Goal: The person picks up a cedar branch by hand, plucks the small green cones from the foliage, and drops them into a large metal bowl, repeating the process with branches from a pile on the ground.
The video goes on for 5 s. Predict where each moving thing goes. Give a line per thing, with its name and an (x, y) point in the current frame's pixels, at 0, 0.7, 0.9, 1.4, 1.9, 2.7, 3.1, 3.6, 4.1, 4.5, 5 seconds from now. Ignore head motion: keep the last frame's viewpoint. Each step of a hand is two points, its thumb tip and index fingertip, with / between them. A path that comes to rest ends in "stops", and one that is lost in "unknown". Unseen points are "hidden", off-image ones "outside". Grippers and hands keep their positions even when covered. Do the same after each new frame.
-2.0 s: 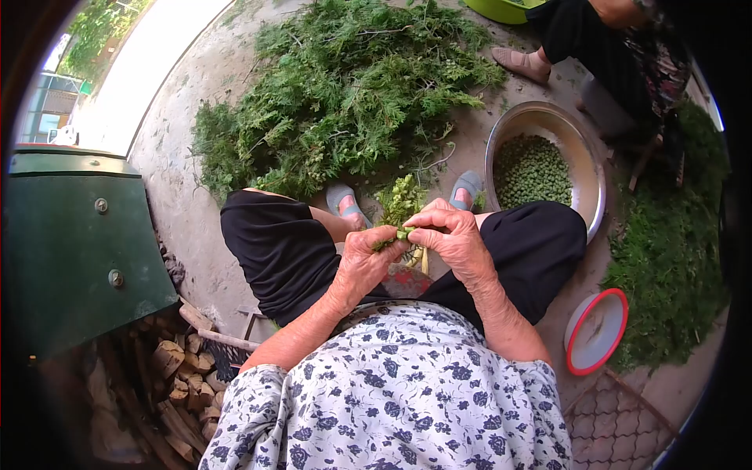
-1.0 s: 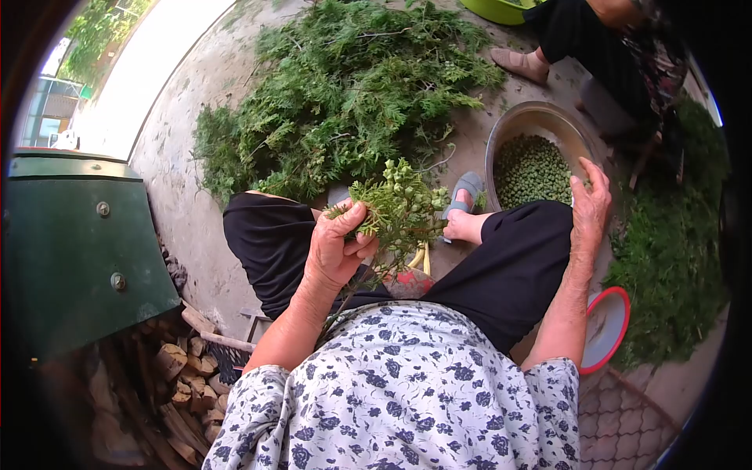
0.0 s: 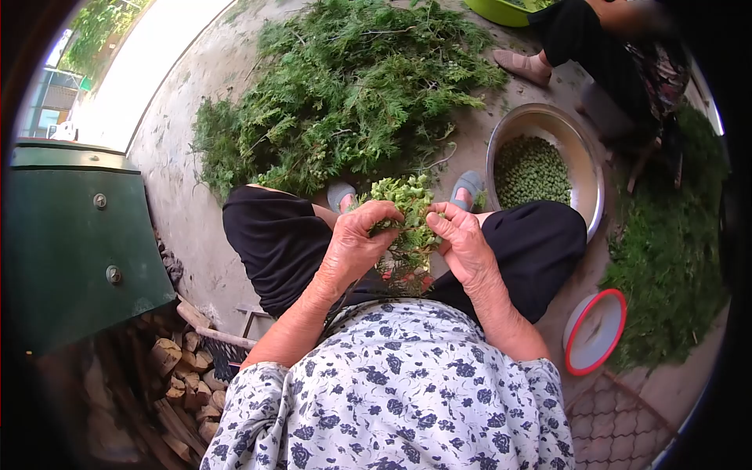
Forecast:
cedar branch with green cones: (403, 221) (402, 232) (398, 234) (404, 239) (406, 246) (405, 243) (412, 244) (436, 237) (475, 222) (471, 203) (461, 201)
left hand: (391, 228)/(397, 216) (394, 227)/(392, 222) (395, 224)/(393, 221) (400, 229)/(393, 232) (396, 223)/(399, 227) (397, 223)/(403, 219) (401, 228)/(403, 220) (433, 217)/(433, 212) (477, 212)/(471, 204) (469, 215)/(476, 199) (461, 217)/(472, 203)
right hand: (431, 214)/(426, 210) (431, 213)/(437, 199) (408, 221)/(412, 214) (409, 218)/(409, 217) (406, 216)/(403, 207) (431, 213)/(425, 206) (441, 201)/(434, 186) (452, 197)/(450, 193) (567, 172)/(571, 160) (592, 173)/(595, 163) (482, 217)/(489, 185)

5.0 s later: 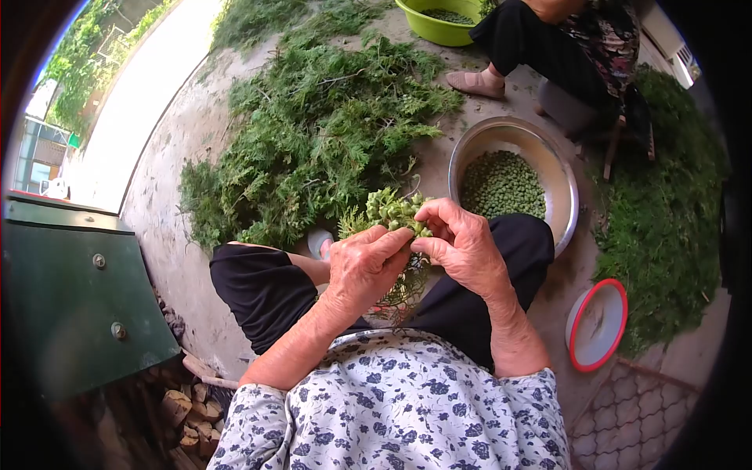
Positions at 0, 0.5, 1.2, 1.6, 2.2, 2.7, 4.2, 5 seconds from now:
cedar branch with green cones: (397, 235) (392, 243) (406, 267) (397, 263) (390, 270) (385, 280) (384, 271) (377, 265)
left hand: (402, 250)/(408, 235) (403, 250)/(403, 235) (407, 258)/(408, 249) (392, 245)/(390, 234) (368, 225)/(371, 226) (372, 228)/(375, 231) (386, 241)/(386, 240) (379, 249)/(373, 244)
right hand: (418, 246)/(420, 216) (419, 251)/(418, 225) (439, 244)/(430, 233) (546, 199)/(547, 179) (426, 226)/(423, 220) (382, 258)/(383, 244) (404, 236)/(401, 223) (401, 229)/(404, 223)

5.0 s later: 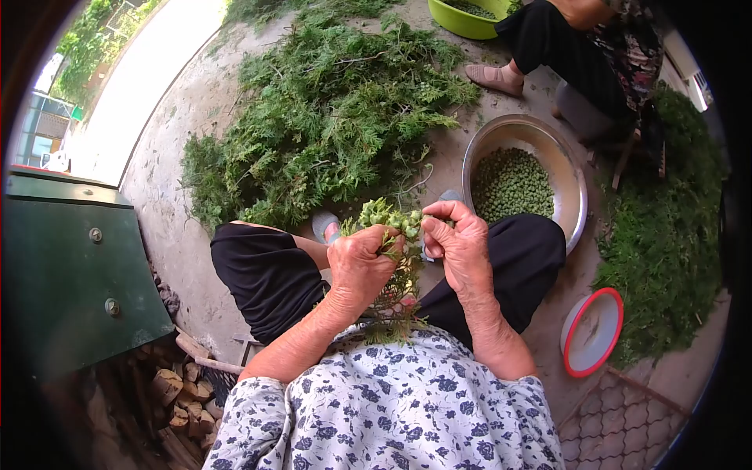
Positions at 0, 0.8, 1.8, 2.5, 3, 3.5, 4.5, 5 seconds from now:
cedar branch with green cones: (395, 256) (389, 251) (390, 250) (398, 254) (387, 247) (382, 246) (394, 259) (365, 250)
left hand: (398, 239)/(392, 234) (389, 262)/(396, 251) (395, 251)/(400, 241) (400, 252)/(401, 242) (392, 255)/(400, 243) (394, 250)/(395, 240) (396, 244)/(393, 239) (358, 218)/(363, 212)
right hand: (424, 221)/(426, 215) (421, 231)/(421, 221) (518, 193)/(518, 180) (432, 238)/(428, 235) (433, 234)/(431, 226) (438, 229)/(442, 223) (417, 237)/(414, 234) (569, 206)/(572, 189)

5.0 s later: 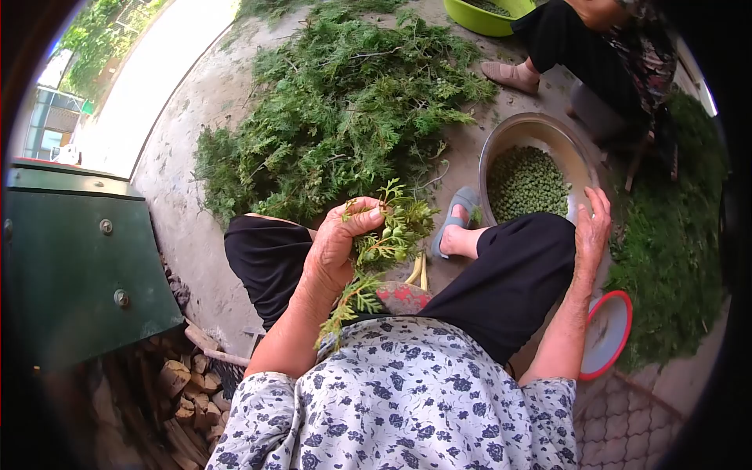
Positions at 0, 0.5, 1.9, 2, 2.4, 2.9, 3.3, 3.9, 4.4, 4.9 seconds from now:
cedar branch with green cones: (385, 244) (394, 244) (403, 262) (403, 262) (403, 262) (402, 265) (403, 266) (402, 264) (400, 266) (404, 255)
left hand: (380, 212)/(384, 207) (376, 215)/(390, 208) (407, 241)/(416, 234) (404, 245)/(414, 237) (404, 243)/(414, 240) (411, 249)/(414, 255) (412, 248)/(414, 250) (402, 247)/(410, 251) (411, 250)/(415, 248) (400, 236)/(407, 234)
right hand: (585, 206)/(588, 189) (499, 206)/(504, 189) (423, 222)/(427, 221) (437, 210)/(433, 218) (422, 234)/(425, 222) (442, 216)/(435, 210) (421, 224)/(416, 226) (437, 209)/(424, 218) (418, 235)/(413, 233) (541, 183)/(539, 176)

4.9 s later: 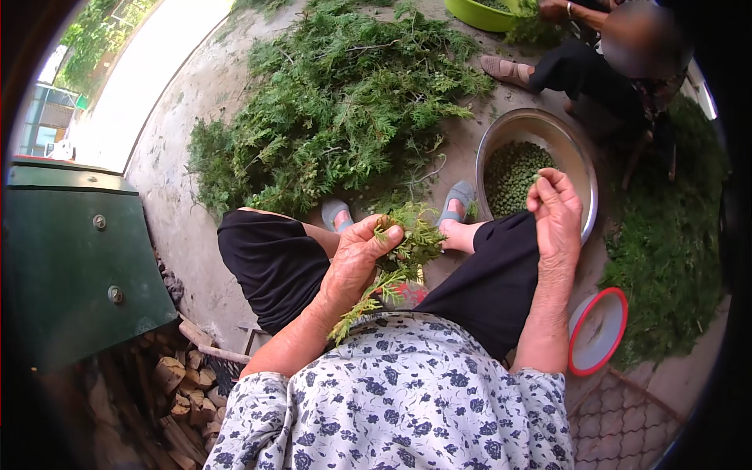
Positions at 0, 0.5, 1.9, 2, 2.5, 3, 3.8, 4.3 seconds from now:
cedar branch with green cones: (403, 249) (405, 249) (401, 251) (402, 250) (389, 244) (394, 254) (393, 245) (403, 253)
left hand: (398, 230)/(405, 228) (403, 222)/(407, 215) (408, 243)/(406, 229) (407, 244)/(407, 232) (393, 220)/(395, 210) (405, 230)/(401, 219) (397, 223)/(393, 213) (406, 238)/(403, 224)
right hand: (542, 179)/(540, 171) (458, 223)/(461, 211) (422, 227)/(426, 222) (420, 228)/(421, 231) (563, 183)/(568, 169) (410, 227)/(416, 219) (431, 218)/(425, 219) (430, 218)/(423, 218)

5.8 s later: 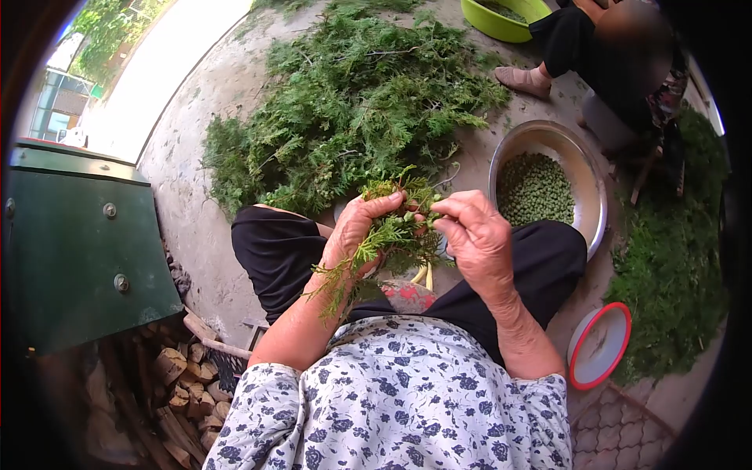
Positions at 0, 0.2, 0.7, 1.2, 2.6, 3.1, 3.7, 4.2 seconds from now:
cedar branch with green cones: (394, 233) (381, 237) (385, 243) (380, 242) (389, 231) (396, 233) (381, 214) (386, 200)
left hand: (398, 193)/(408, 198) (390, 195)/(398, 200) (398, 207)/(402, 207) (375, 198)/(388, 204) (402, 242)/(397, 212) (403, 241)/(401, 222) (362, 210)/(361, 203) (350, 194)/(357, 198)
right hand: (440, 225)/(440, 211) (404, 236)/(400, 213) (407, 240)/(403, 227) (450, 202)/(447, 191) (432, 202)/(426, 205) (404, 224)/(409, 209) (530, 174)/(531, 168) (479, 210)/(481, 198)

